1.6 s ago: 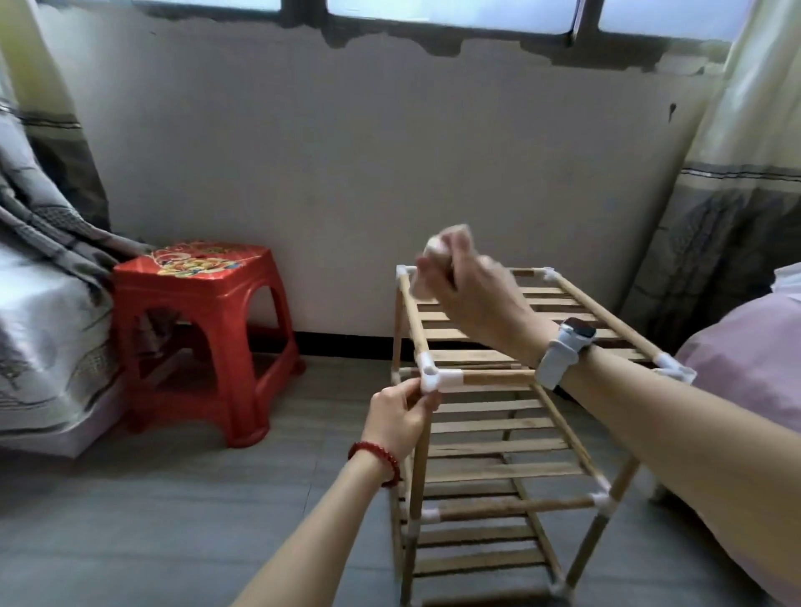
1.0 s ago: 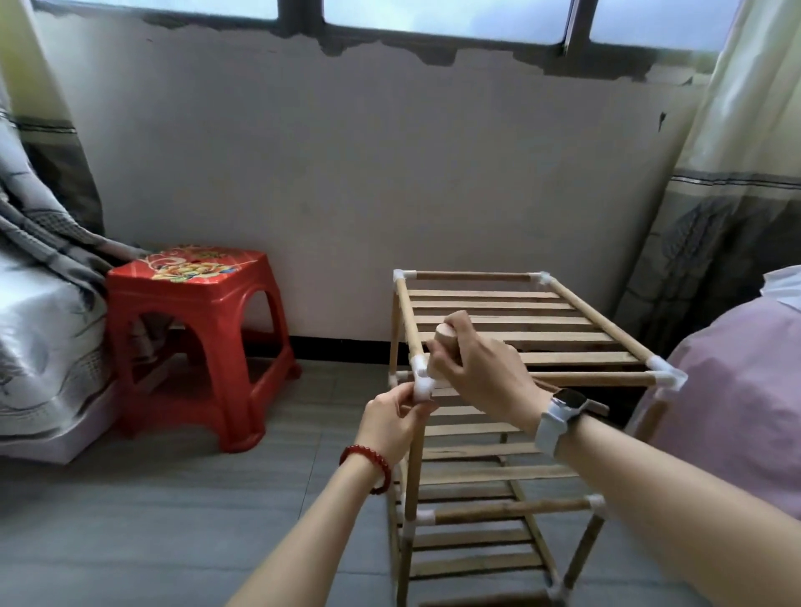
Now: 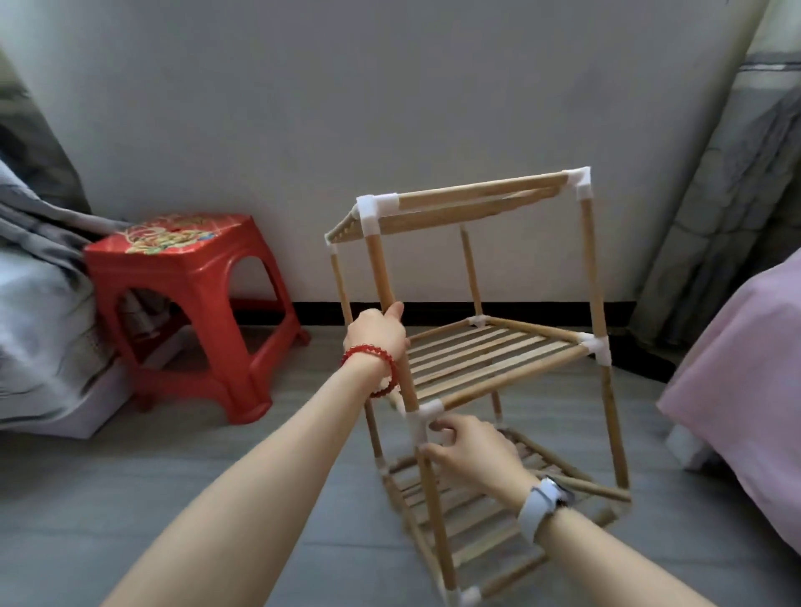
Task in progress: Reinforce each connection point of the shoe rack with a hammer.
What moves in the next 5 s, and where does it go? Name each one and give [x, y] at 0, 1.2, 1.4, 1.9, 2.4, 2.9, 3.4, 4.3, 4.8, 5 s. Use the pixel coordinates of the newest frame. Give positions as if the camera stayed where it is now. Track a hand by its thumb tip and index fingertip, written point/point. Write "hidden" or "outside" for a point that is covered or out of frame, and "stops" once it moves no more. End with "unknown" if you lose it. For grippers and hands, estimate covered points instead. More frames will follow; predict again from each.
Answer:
wooden slatted shoe rack: [469, 369] [402, 419] [409, 425] [407, 435] [382, 431] [370, 430] [370, 421] [405, 392] [395, 370] [394, 375]
small wooden mallet: [544, 478] [536, 421] [559, 423] [387, 416] [273, 445] [240, 459] [233, 438] [314, 310] [273, 288] [281, 310]
left hand: [393, 297]/[399, 325] [346, 450]/[345, 461] [322, 460]/[325, 459] [277, 470]/[260, 442] [268, 501]/[277, 493] [271, 503]/[270, 500] [271, 501]/[272, 498] [286, 343]/[285, 341] [287, 348]/[287, 343] [287, 351]/[286, 342]
right hand: [416, 440]/[423, 421] [445, 423]/[449, 425] [469, 428]/[476, 428] [367, 430]/[375, 419] [252, 450]/[273, 438] [217, 474]/[241, 449] [214, 431]/[231, 416] [303, 313]/[314, 306] [262, 290]/[273, 283] [267, 313]/[279, 305]

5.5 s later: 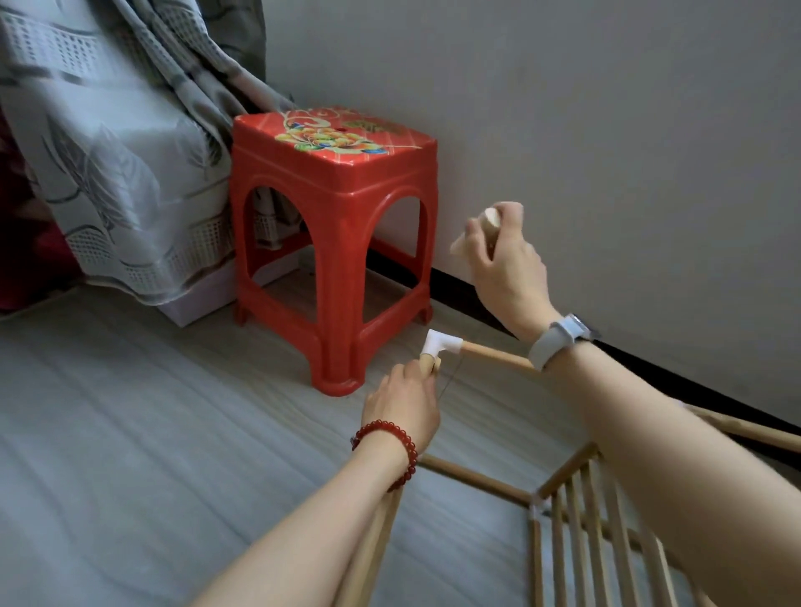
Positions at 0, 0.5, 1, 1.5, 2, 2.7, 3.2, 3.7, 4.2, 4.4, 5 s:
wooden slatted shoe rack: [595, 526] [596, 529] [625, 518] [628, 522] [624, 517] [657, 605] outside outside outside outside outside
small wooden mallet: [486, 225] [459, 305] [798, 252] [666, 367] [762, 300] [760, 443] hidden outside outside outside outside
left hand: [427, 369]/[421, 373] [426, 369]/[416, 367] [614, 402]/[617, 353] [603, 412]/[621, 360] [600, 415]/[617, 359] [647, 500]/[646, 454] outside outside outside outside outside
right hand: [462, 233]/[479, 236] [445, 305]/[464, 306] [791, 235]/outside [641, 368]/[660, 367] [720, 301]/[737, 309] [724, 435]/[738, 440] unknown

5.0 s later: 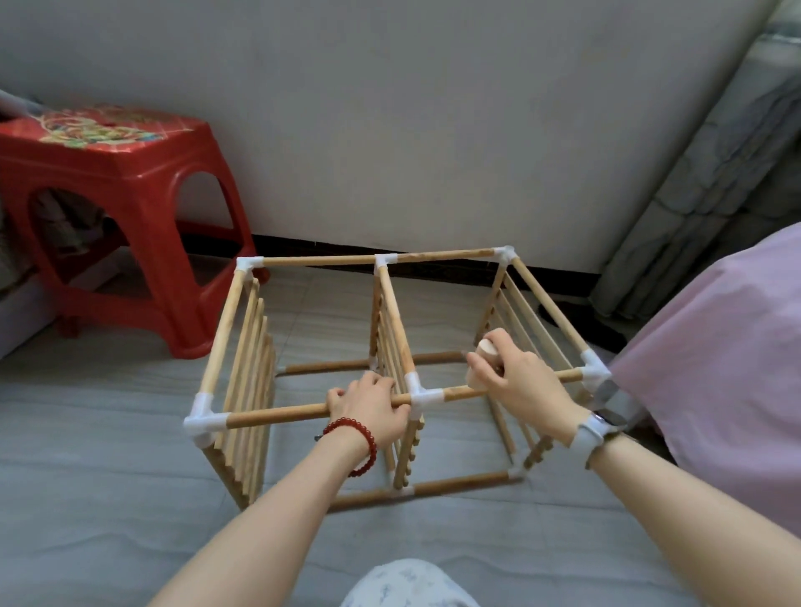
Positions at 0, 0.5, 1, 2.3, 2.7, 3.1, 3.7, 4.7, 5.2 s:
wooden slatted shoe rack: [393, 369] [425, 357] [429, 355] [336, 374] [344, 393] [362, 374] [351, 366] [367, 314] [368, 311]
small wooden mallet: [486, 354] [701, 296] [635, 323] [523, 411] [559, 403] [627, 298] [549, 364] [500, 245] [528, 196]
left hand: [406, 396]/[402, 393] [570, 368]/[561, 374] [570, 370]/[562, 371] [480, 454]/[462, 465] [511, 431]/[489, 446] [514, 398]/[505, 416] [478, 422]/[494, 405] [504, 288]/[472, 254] [504, 289]/[474, 254]
right hand: [468, 353]/[481, 355] [680, 285]/[698, 298] [614, 319]/[632, 321] [504, 403]/[522, 408] [546, 385]/[555, 398] [621, 288]/[628, 292] [536, 354]/[545, 362] [491, 238]/[502, 240] [515, 196]/[522, 200]

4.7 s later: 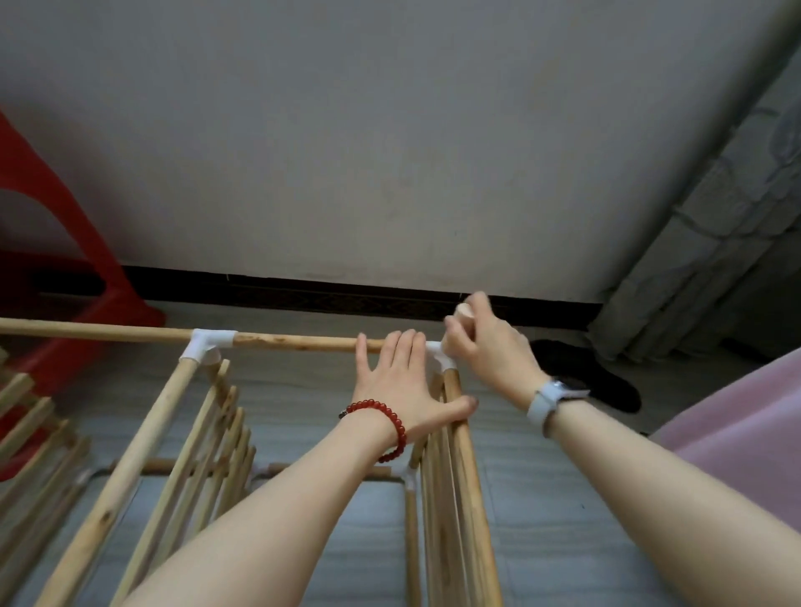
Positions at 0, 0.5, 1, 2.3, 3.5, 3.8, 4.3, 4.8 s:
wooden slatted shoe rack: [206, 482] [208, 477] [201, 475] [121, 598] outside [265, 511] [223, 529] outside
small wooden mallet: [464, 315] [510, 234] [466, 317] [384, 470] [504, 423] [403, 497] [380, 472] outside
left hand: [474, 394]/[421, 322] [474, 396]/[424, 323] [472, 398]/[422, 323] [303, 526]/[305, 476] [37, 437]/[54, 411] [90, 343]/[99, 348] [4, 460]/[12, 465] outside
right hand: [449, 305]/[467, 306] [486, 233]/[499, 240] [443, 315]/[462, 312] [353, 471]/[381, 447] [295, 388]/[287, 360] [231, 445]/[236, 418] [260, 435]/[255, 417] [224, 583]/[218, 587]

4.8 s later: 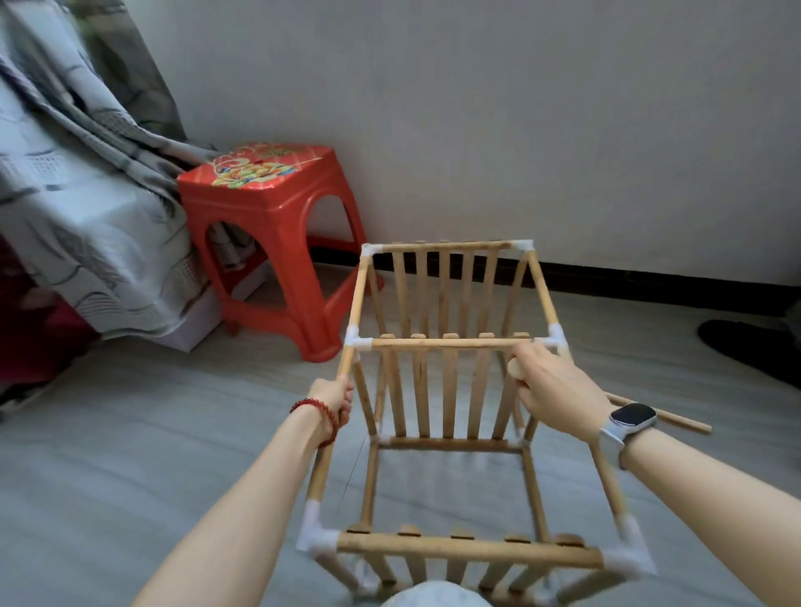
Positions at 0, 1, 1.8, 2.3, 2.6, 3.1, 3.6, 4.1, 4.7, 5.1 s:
wooden slatted shoe rack: [448, 394] [568, 395] [573, 396] [575, 394] [564, 395] [581, 420] [568, 431] [538, 420] [538, 420] [554, 336]
small wooden mallet: [607, 398] outside outside outside [646, 366] [764, 332] [503, 365] [487, 342] [491, 357] [500, 263]
left hand: [343, 376]/[353, 388] [709, 444]/[691, 421] [641, 438]/[590, 369] [607, 439]/[590, 374] [458, 405]/[451, 397] [497, 444]/[491, 432] [448, 454]/[424, 383] [423, 450]/[419, 414] [407, 382]/[414, 374] [457, 298]/[434, 276]
right hand: [515, 370]/[514, 369] outside outside [790, 411]/[795, 391] [624, 363]/[635, 342] [747, 328]/[767, 309] [488, 370]/[490, 341] [478, 338]/[488, 316] [477, 356]/[476, 336] [485, 263]/[498, 267]

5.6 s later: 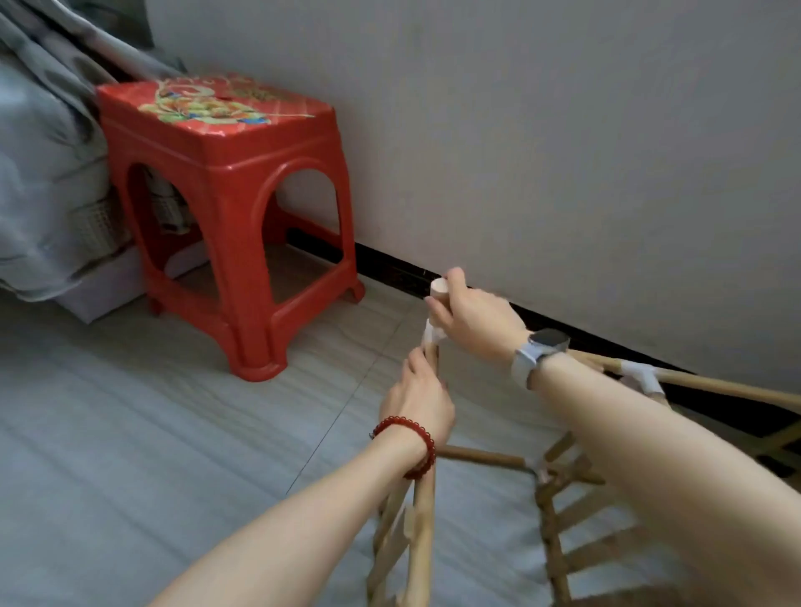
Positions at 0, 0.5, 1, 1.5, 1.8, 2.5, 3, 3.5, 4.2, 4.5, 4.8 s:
wooden slatted shoe rack: [607, 507] [678, 491] [694, 485] [714, 487] [698, 489] [712, 489] [717, 498] [722, 489] outside outside outside
small wooden mallet: [441, 294] [549, 254] [676, 320] [667, 344] outside outside outside [776, 392] outside outside outside
left hand: [437, 371]/[421, 347] [451, 363]/[433, 315] [553, 386]/[560, 326] [555, 385]/[558, 330] [681, 382]/[653, 343] [698, 413]/[690, 351] [689, 408]/[687, 352] [686, 385]/[660, 349] [617, 585]/[596, 560] outside [730, 588]/[687, 577]
right hand: [429, 290]/[451, 286] [528, 253]/[541, 258] [666, 317]/[685, 299] [653, 343]/[666, 329] [786, 339]/outside outside outside [764, 381]/[773, 385] [765, 582]/[755, 564] outside outside

